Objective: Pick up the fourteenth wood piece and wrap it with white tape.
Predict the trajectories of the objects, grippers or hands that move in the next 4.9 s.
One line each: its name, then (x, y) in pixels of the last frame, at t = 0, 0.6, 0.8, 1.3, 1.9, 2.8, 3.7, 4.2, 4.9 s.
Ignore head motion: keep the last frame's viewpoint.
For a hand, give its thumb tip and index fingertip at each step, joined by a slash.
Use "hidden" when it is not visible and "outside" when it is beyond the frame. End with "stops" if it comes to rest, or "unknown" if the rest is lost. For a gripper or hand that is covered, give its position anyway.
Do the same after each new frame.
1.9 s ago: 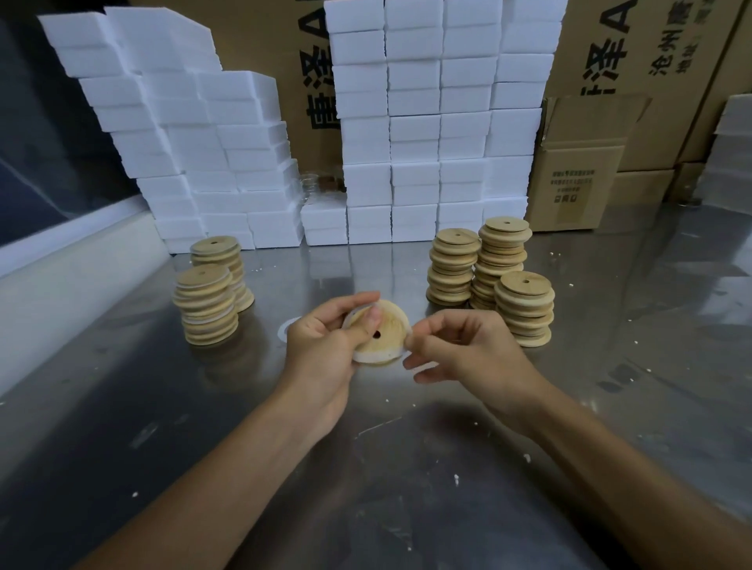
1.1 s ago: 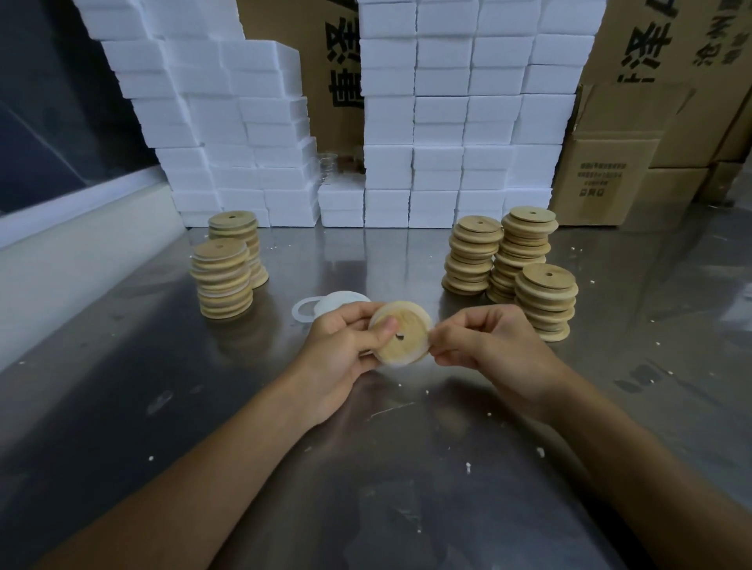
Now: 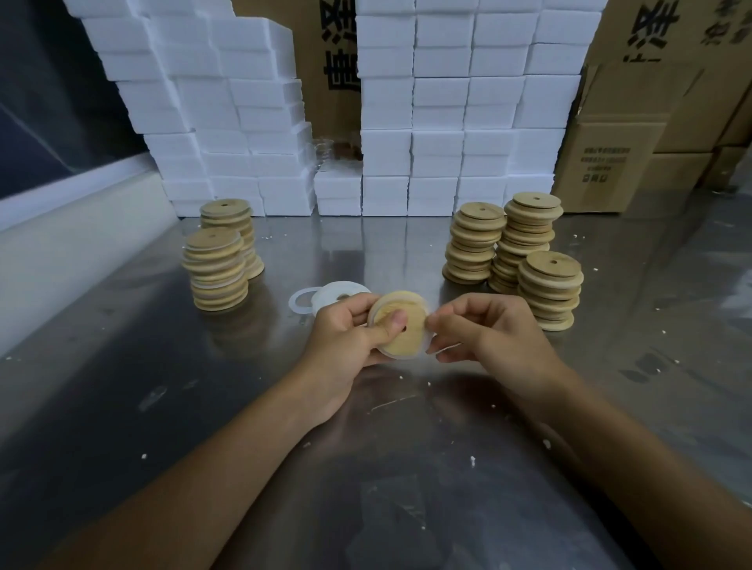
round wooden lid: (401, 324) (395, 318) (400, 325) (399, 325) (402, 314) (420, 302) (210, 218) (207, 226) (208, 232)
translucent white ring: (401, 326) (395, 319) (400, 326) (399, 326) (402, 316) (420, 305) hidden hidden hidden
left hand: (400, 318)/(401, 310) (396, 312)/(398, 307) (403, 318)/(401, 314) (394, 316)/(397, 311) (399, 314)/(392, 290) (434, 341)/(403, 282) (243, 211)/(203, 210) (234, 225)/(193, 226) (238, 240)/(195, 214)
right hand: (429, 324)/(430, 332) (423, 327)/(426, 337) (429, 321)/(426, 328) (428, 323)/(426, 329) (420, 323)/(424, 305) (437, 303)/(442, 286) (430, 311)/(428, 323) stops

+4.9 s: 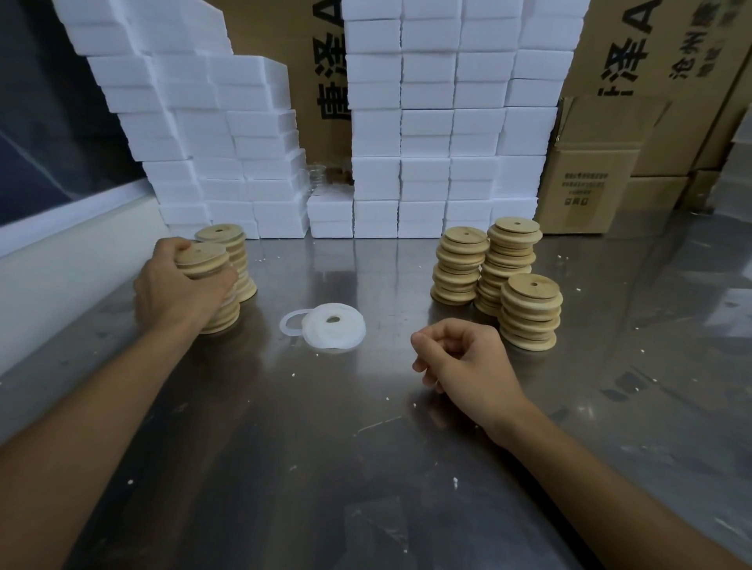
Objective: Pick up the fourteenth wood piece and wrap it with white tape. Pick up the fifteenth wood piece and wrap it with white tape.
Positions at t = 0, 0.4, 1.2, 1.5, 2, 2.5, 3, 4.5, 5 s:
round wooden lid: (532, 289) (532, 289) (524, 293) (464, 300) (431, 332) (433, 321) (425, 334) (398, 338) (393, 330)
translucent white ring: (298, 322) (298, 322) (299, 322) (299, 323) (274, 286) (373, 298) (413, 339) (398, 336) (393, 329)
left hand: (230, 265)/(189, 240) (227, 262)/(165, 235) (282, 317)/(290, 304) (291, 315)/(286, 324) (275, 287)/(273, 288) (349, 292)/(356, 279) (396, 328)/(387, 313) (387, 324)/(389, 306) (378, 317)/(379, 302)
right hand: (415, 334)/(412, 347) (449, 308)/(443, 316) (513, 311)/(524, 285) (462, 314)/(469, 295) (424, 343)/(430, 321) (405, 324)/(432, 304) (436, 310)/(427, 314) (421, 324)/(421, 329) (421, 327)/(420, 336)

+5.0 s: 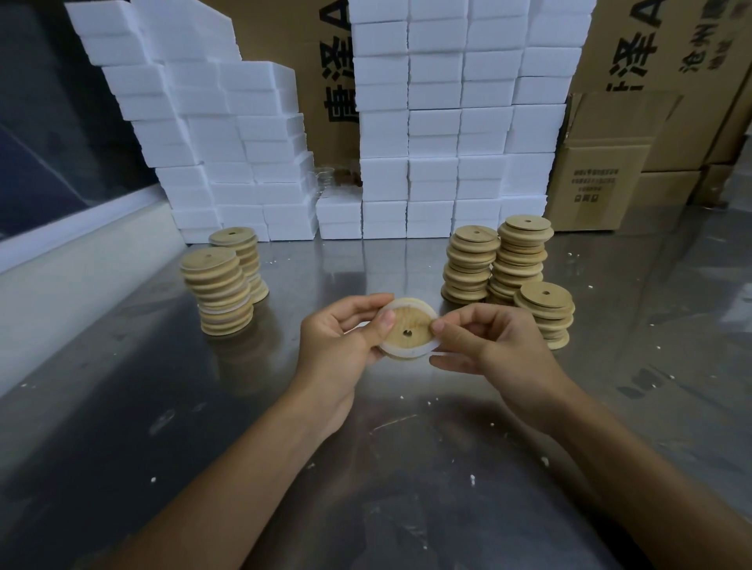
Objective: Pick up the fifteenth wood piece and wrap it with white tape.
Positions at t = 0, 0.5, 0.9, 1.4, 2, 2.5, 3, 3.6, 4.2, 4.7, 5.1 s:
round wooden lid: (407, 329) (405, 322) (406, 317) (409, 348) (402, 338) (404, 333) (398, 330) (397, 316) (408, 320) (399, 315) (400, 332)
translucent white ring: (407, 328) (405, 321) (406, 315) (409, 349) (402, 337) (405, 334) (398, 331) (399, 318) (408, 320) (399, 315) (400, 331)
left hand: (392, 316)/(393, 302) (384, 311)/(386, 297) (385, 311)/(384, 297) (416, 340)/(413, 323) (399, 325)/(399, 313) (399, 323)/(406, 317) (394, 321)/(399, 317) (391, 308)/(400, 308) (418, 330)/(401, 277) (407, 323)/(396, 276) (411, 327)/(386, 309)
right hand: (434, 326)/(434, 334) (434, 339)/(429, 341) (430, 333)/(424, 339) (434, 333)/(431, 342) (429, 340)/(428, 348) (436, 340)/(430, 349) (426, 347)/(424, 351) (404, 349)/(405, 363) (428, 325)/(432, 301) (428, 326)/(426, 333) (425, 326)/(427, 332)

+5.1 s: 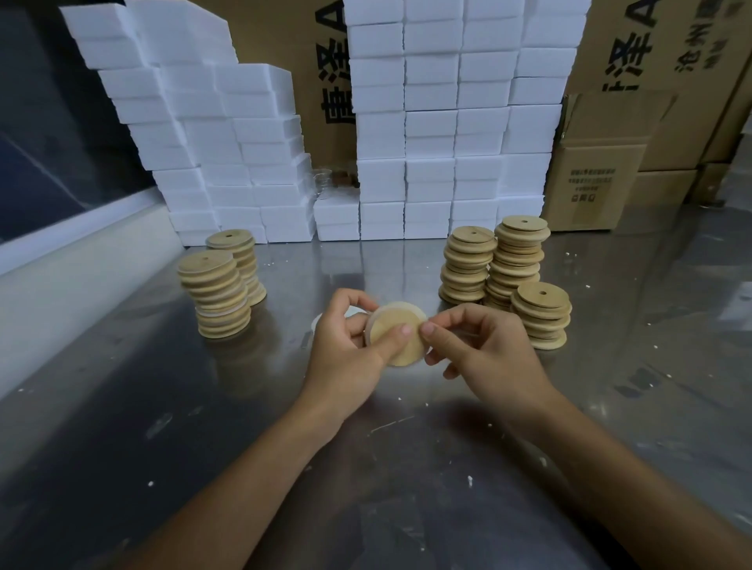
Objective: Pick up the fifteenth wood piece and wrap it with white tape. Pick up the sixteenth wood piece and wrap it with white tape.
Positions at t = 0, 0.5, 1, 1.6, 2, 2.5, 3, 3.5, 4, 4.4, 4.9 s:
round wooden lid: (397, 334) (389, 321) (402, 310) (392, 327) (275, 327) (277, 316) (282, 298) stops
round wooden lid: (542, 297) (542, 297) (542, 297) (542, 297) (542, 297) (542, 297) (542, 297) (542, 297) (543, 301) (514, 289) (425, 350)
translucent white ring: (397, 333) (389, 321) (402, 310) (392, 330) hidden hidden hidden hidden hidden hidden hidden
translucent white ring: hidden hidden hidden hidden hidden hidden hidden hidden (347, 329) (348, 331) (357, 341)
left hand: (408, 328)/(383, 310) (391, 315)/(370, 309) (397, 318)/(390, 316) (418, 354)/(385, 311) (299, 321)/(257, 337) (293, 329)/(289, 337) (291, 326)/(293, 314) (350, 346)/(340, 328) (342, 338)/(344, 342) (341, 332)/(343, 335) (349, 348)/(350, 348)
right hand: (422, 327)/(424, 333) (409, 336)/(417, 335) (425, 320)/(425, 328) (424, 335)/(418, 337) (429, 335)/(422, 339) (428, 338)/(423, 342) (428, 340)/(422, 345) (473, 303)/(468, 301) (517, 303)/(533, 294) (488, 296)/(511, 285) (402, 371)/(413, 346)

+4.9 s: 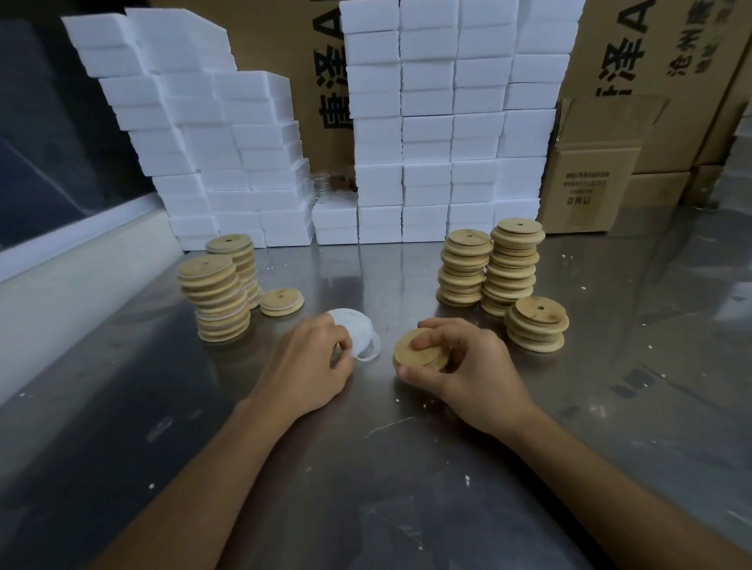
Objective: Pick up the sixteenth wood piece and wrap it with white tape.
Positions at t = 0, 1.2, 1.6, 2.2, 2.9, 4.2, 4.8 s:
round wooden lid: (422, 351) (430, 338) (419, 341) (418, 345) (406, 346) (396, 346) (394, 334)
translucent white ring: (356, 343) (412, 334) (409, 344) (417, 346) (406, 345) (395, 349) (392, 337)
left hand: (348, 351)/(349, 351) (411, 340)/(405, 340) (399, 340)/(400, 327) (400, 340)/(402, 320) (388, 339)/(393, 320) (403, 342)/(401, 321) (390, 330)/(386, 310)
right hand: (400, 373)/(411, 348) (436, 320)/(427, 337) (427, 331)/(423, 337) (441, 326)/(437, 329) (425, 329)/(428, 336) (420, 345)/(420, 345) (417, 338)/(417, 340)

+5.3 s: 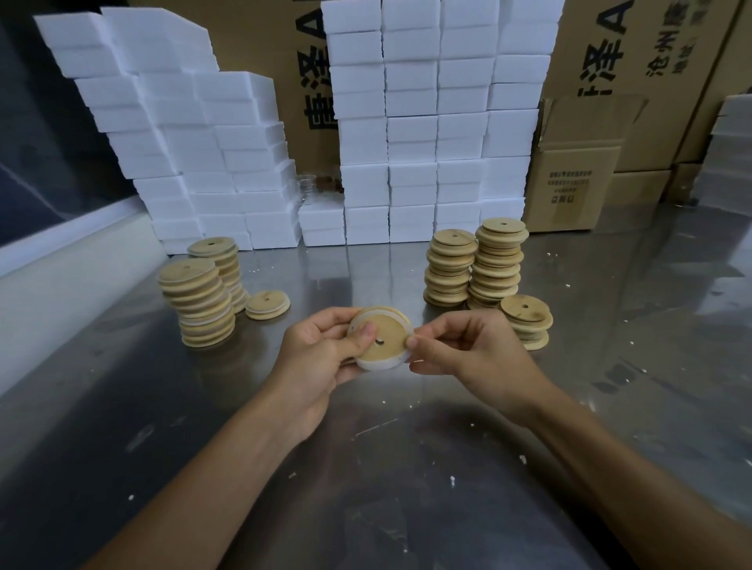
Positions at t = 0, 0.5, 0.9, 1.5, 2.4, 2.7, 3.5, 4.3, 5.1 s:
round wooden lid: (381, 337) (383, 354) (388, 357) (384, 340) (387, 345) (385, 343) (383, 358) (381, 334) (401, 319)
translucent white ring: (381, 341) (384, 355) (389, 360) (385, 340) (387, 344) (385, 343) (383, 357) (381, 334) (401, 320)
left hand: (377, 329)/(375, 317) (398, 345)/(391, 328) (396, 351)/(396, 336) (393, 334)/(376, 331) (393, 342)/(390, 325) (391, 341)/(390, 324) (396, 353)/(394, 334) (383, 325)/(375, 301) (382, 326)/(376, 335)
right hand: (410, 344)/(407, 347) (408, 340)/(411, 347) (418, 360)/(420, 358) (411, 334)/(413, 338) (415, 332)/(412, 337) (412, 332)/(412, 340) (413, 347)/(414, 353) (408, 334)/(407, 337) (415, 322)/(421, 304)

